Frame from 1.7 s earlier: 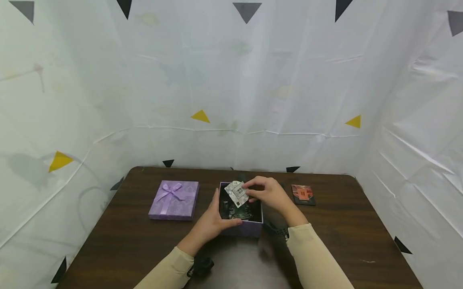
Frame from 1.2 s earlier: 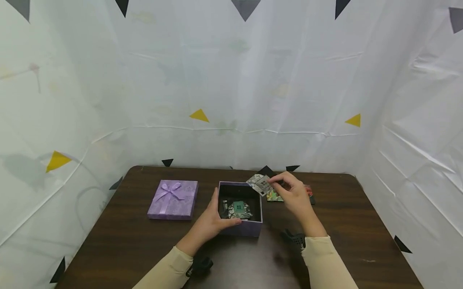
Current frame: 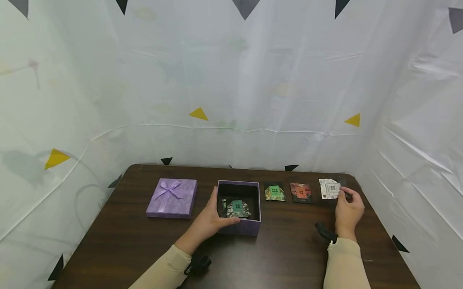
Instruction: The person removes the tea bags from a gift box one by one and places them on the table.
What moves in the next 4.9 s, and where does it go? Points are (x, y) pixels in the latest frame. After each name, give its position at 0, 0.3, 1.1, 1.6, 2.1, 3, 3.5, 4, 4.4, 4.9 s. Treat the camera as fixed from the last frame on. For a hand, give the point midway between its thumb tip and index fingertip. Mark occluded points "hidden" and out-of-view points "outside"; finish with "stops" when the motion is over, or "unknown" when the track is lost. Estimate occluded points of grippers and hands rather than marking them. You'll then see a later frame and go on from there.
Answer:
right hand: (338, 187) (334, 190) (328, 194) (329, 193) (335, 188) (267, 175) (237, 185) (240, 187) (238, 189) (231, 191)

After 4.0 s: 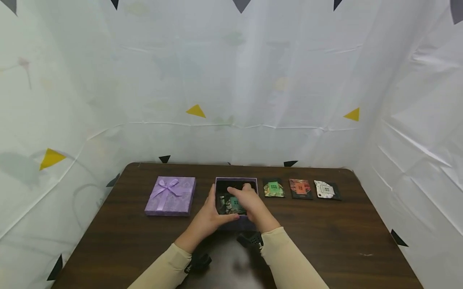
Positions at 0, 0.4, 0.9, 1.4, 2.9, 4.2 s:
teal patterned tea bag: (234, 204) (234, 204) (230, 204) (228, 205) (228, 198) (286, 204)
right hand: (239, 184) (237, 186) (230, 189) (229, 190) (231, 191) (290, 196)

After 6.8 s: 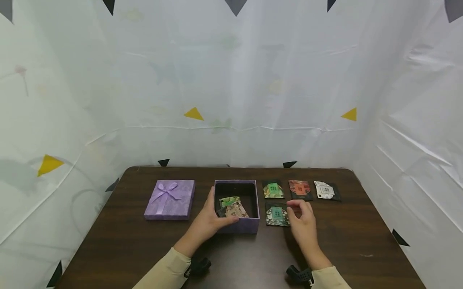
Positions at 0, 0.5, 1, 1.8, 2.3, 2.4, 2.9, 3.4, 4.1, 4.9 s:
beige patterned tea bag: (236, 210) (236, 210) (236, 210) (236, 210) (236, 212) (236, 212) (236, 213) (233, 210) (233, 201) (251, 198)
right hand: (285, 202) (265, 183) (232, 184) (226, 194) (228, 205) (229, 206) (233, 208) (230, 202) (230, 187) (254, 184)

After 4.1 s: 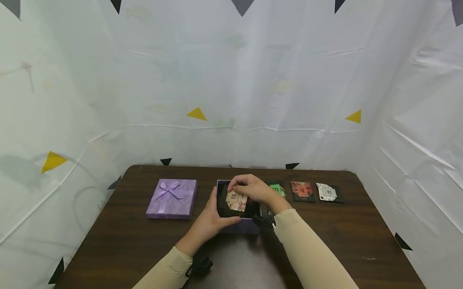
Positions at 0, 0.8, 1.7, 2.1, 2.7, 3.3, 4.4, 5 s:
beige patterned tea bag: (235, 201) (254, 198) (302, 206) (308, 214) (308, 217) (306, 217) (310, 219) (310, 219)
right hand: (232, 187) (257, 185) (304, 198) (309, 204) (307, 210) (305, 211) (308, 199) (262, 188)

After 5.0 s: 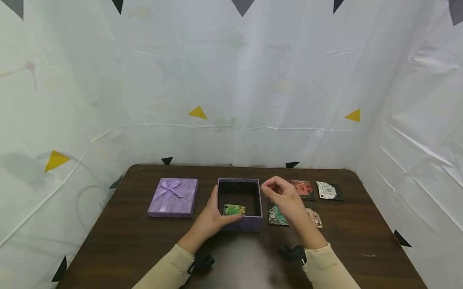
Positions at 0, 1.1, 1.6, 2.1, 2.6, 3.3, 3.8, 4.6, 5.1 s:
green patterned tea bag: (234, 210) (234, 210) (234, 210) (234, 209) (234, 208) (233, 198) (239, 188) (286, 189) (326, 208)
right hand: (263, 186) (231, 191) (229, 201) (230, 202) (232, 207) (231, 193) (240, 187) (286, 184) (326, 200)

